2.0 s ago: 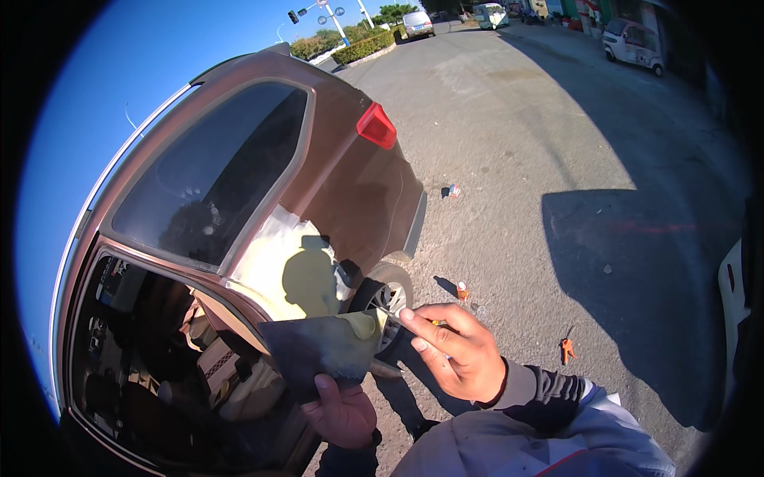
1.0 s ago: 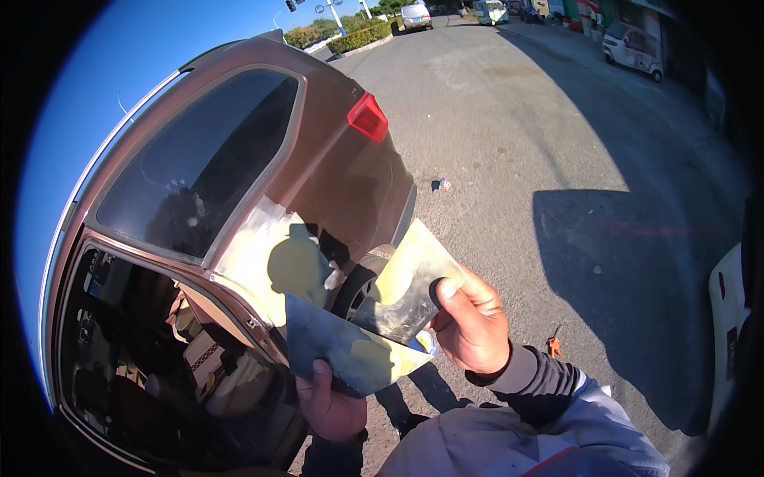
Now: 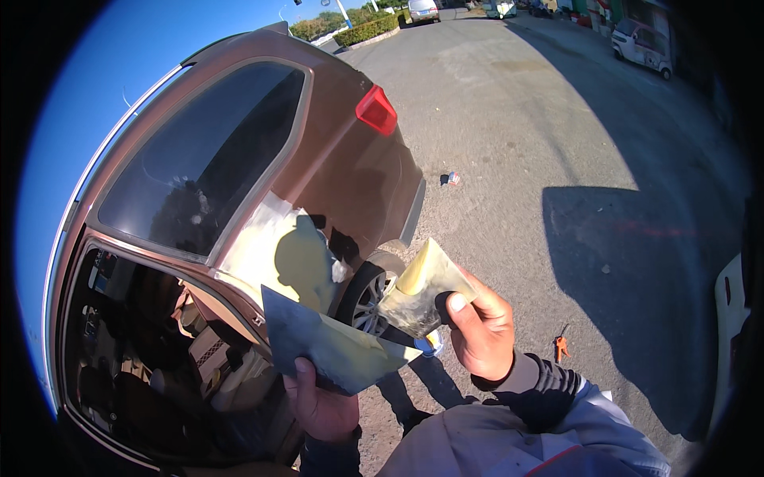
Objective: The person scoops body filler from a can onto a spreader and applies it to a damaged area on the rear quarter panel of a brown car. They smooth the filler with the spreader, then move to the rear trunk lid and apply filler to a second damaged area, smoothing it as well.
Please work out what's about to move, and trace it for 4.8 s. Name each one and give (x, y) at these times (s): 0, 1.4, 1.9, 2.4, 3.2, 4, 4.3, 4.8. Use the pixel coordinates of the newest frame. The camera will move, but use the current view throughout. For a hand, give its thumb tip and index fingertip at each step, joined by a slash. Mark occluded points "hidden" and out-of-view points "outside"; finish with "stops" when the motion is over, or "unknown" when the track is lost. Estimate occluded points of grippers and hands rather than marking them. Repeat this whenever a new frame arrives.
wide metal filler spreader: (328, 346) (275, 347) (265, 344) (288, 362) (264, 365) (249, 382) (315, 429) (357, 463)
small metal filler spreader: (424, 290) (325, 302) (321, 271) (297, 333) (251, 334) (275, 368) (307, 397) (352, 449)
left hand: (301, 369)/(293, 335) (263, 372)/(261, 343) (251, 362)/(249, 338) (264, 359)/(276, 342) (245, 369)/(249, 356) (239, 392)/(240, 381) (301, 434)/(304, 423) (349, 472)/(349, 468)
right hand: (449, 302)/(437, 271) (335, 297)/(325, 290) (352, 265)/(336, 250) (297, 311)/(287, 314) (264, 335)/(257, 324) (284, 362)/(276, 357) (309, 387)/(313, 390) (386, 367)/(392, 357)

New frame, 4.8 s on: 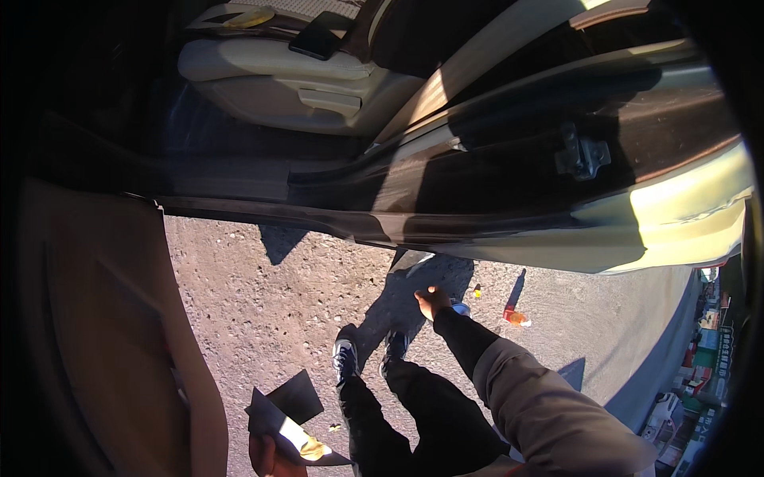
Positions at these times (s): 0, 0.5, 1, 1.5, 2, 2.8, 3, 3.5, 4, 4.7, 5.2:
wide metal filler spreader: (286, 435) (277, 424) (364, 409) (607, 376) (660, 343) (701, 264) (713, 248) (707, 199) (691, 154) (681, 110) (682, 109)
small metal filler spreader: (294, 398) (294, 398) (412, 376) (615, 368) (662, 342) (705, 259) (716, 242) (709, 195) (693, 151) (677, 99) (675, 95)
long rectangular steel spreader blade: (409, 259) (404, 288) (466, 382) (569, 430) (673, 409) (703, 328) (701, 284) (709, 204) (719, 175) (674, 93) (655, 68)
left hand: (265, 442)/(263, 421) (265, 435)/(262, 418) (341, 409)/(354, 370) (618, 365)/(614, 360) (668, 332)/(665, 330) (703, 258)/(703, 258) (715, 246)/(714, 243) (707, 195)/(706, 195) (691, 151)/(690, 149) (686, 114)/(681, 108) (687, 114)/(682, 107)
right hand: (410, 294)/(424, 291) (413, 300)/(416, 300) (494, 383)/(501, 382) (557, 448)/(557, 445) (648, 437)/(650, 431) (697, 330)/(696, 330) (698, 306)/(698, 302) (710, 225)/(710, 222) (716, 178)/(715, 176) (678, 99)/(677, 99) (662, 74)/(660, 73)

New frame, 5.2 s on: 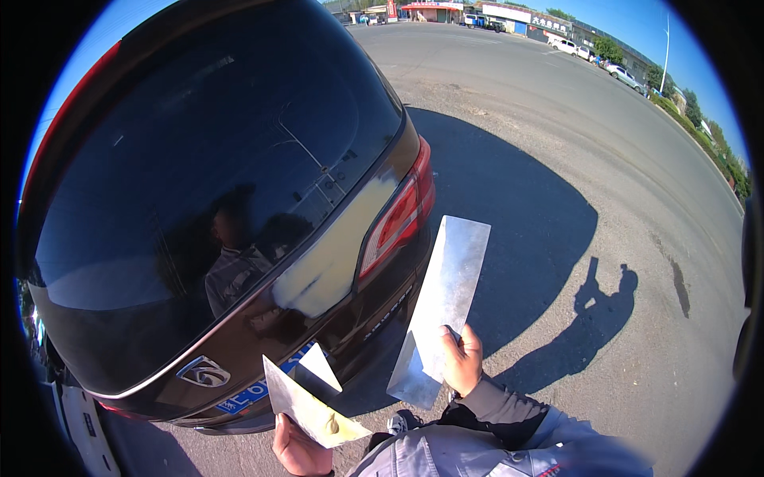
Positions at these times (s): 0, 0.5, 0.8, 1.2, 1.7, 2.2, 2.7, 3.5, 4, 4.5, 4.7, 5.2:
wide metal filler spreader: (307, 410) (354, 416) (357, 420) (344, 393) (356, 365) (386, 355) (435, 316) (482, 294) (498, 340) (476, 446) outside outside
small metal filler spreader: (318, 368) (351, 378) (349, 380) (349, 346) (373, 315) (415, 319) (448, 288) (492, 267) (492, 305) (457, 418) outside outside
long rectangular steel spreader blade: (442, 310) (445, 305) (428, 313) (433, 293) (458, 293) (485, 313) (585, 275) (599, 268) (556, 236) (544, 238) (500, 304) outside
left hand: (279, 418)/(287, 395) (329, 426)/(337, 402) (335, 433)/(342, 410) (316, 403)/(325, 380) (320, 369)/(330, 344) (361, 353)/(376, 338) (415, 320)/(423, 308) (459, 297)/(459, 289) (483, 356)/(480, 343) (463, 473)/(456, 454) outside outside
right hand: (442, 331)/(440, 326) (442, 321)/(442, 310) (432, 317)/(428, 315) (435, 307)/(433, 306) (456, 306)/(454, 302) (481, 329)/(482, 317) (583, 285)/(580, 286) (605, 264)/(604, 263) (563, 228)/(560, 228) (555, 247)/(547, 239) (513, 312)/(505, 309) (316, 476)/outside

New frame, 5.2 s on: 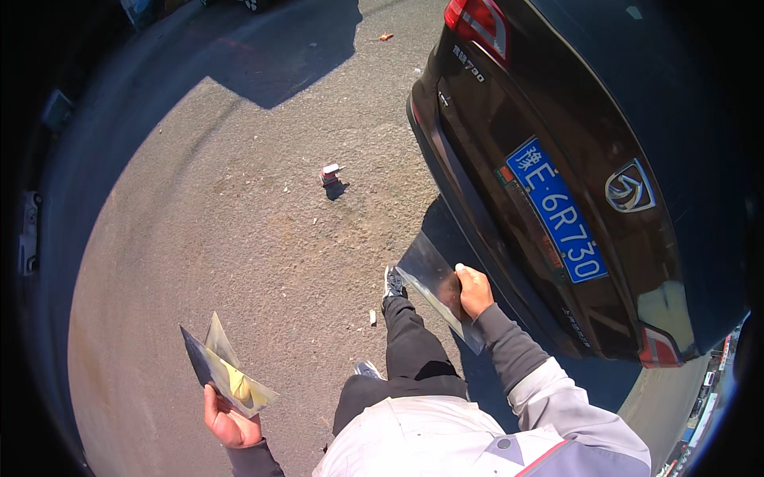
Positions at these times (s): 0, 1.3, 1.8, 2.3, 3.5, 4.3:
wide metal filler spreader: (224, 376) (306, 261) (548, 356) (609, 377) (627, 412) (627, 419)
small metal filler spreader: (220, 340) (337, 243) (558, 355) (607, 389) (628, 413) (628, 418)
long rectangular steel spreader blade: (439, 290) (448, 436) (449, 462) (452, 461) outside (482, 476)
left hand: (204, 388)/(211, 368) (284, 244)/(304, 241) (557, 341)/(556, 339) (622, 362)/(616, 361) (637, 402)/(634, 404) (639, 413)/(635, 409)
right hand: (458, 269)/(451, 285) (463, 443)/(454, 447) (454, 471)/(447, 470) (455, 470)/(449, 468) outside outside

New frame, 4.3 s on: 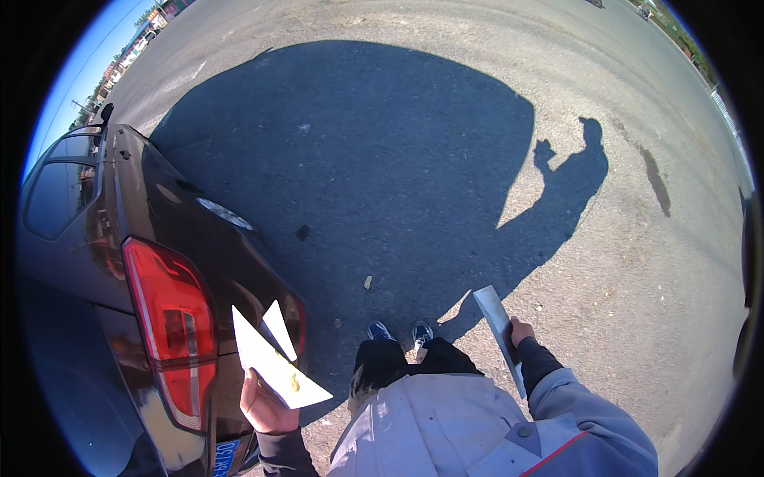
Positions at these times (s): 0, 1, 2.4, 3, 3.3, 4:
wide metal filler spreader: (275, 365) (245, 299) (228, 267) (282, 198) (283, 235) (365, 289)
small metal filler spreader: (278, 329) (229, 260) (194, 232) (265, 162) (259, 221) (375, 288)
long rectangular steel spreader blade: (500, 334) (371, 270) (277, 292) (348, 133) (364, 138) (412, 225)
left hand: (247, 374)/(255, 351) (231, 327)/(227, 305) (220, 310)/(200, 282) (271, 235)/(253, 203) (269, 268)/(262, 256) (360, 303)/(363, 303)
right hand: (512, 318)/(512, 324) (383, 273)/(382, 265) (288, 308)/(293, 306) (360, 127)/(358, 130) (392, 121)/(386, 123) (414, 219)/(410, 220)

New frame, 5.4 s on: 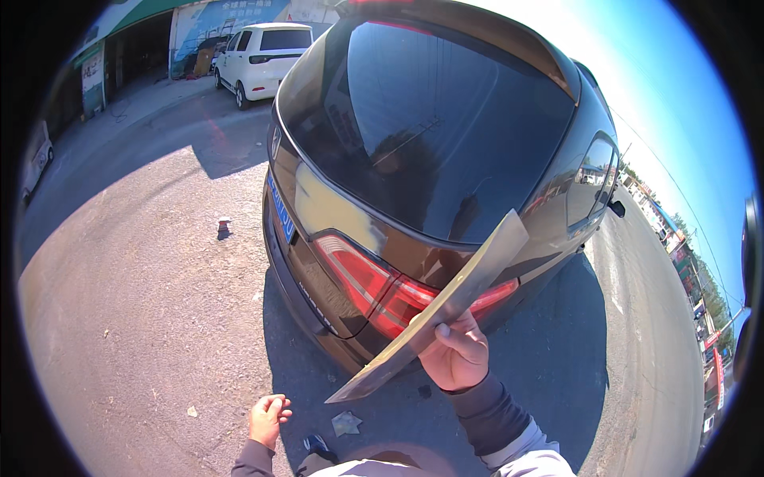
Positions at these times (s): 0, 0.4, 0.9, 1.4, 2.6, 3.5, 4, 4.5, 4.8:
long rectangular steel spreader blade: (436, 316) (406, 110) (333, 220) (316, 192) (331, 192) (324, 197) (331, 198) (330, 182) (325, 199)
left hand: (279, 403)/(284, 401) (209, 379)/(216, 369) (256, 339)/(256, 309) (395, 280)/(348, 233) (409, 242)/(384, 206) (406, 257)/(371, 214) (407, 256)/(374, 214) (410, 252)/(374, 206) (401, 257)/(361, 214)
right hand: (443, 342)/(445, 307) (401, 173)/(399, 125) (349, 190)/(322, 208) (350, 187)/(334, 205) (351, 175)/(334, 196) (345, 183)/(328, 208) (353, 183)/(337, 211) (354, 169)/(333, 197) (348, 184)/(331, 211)

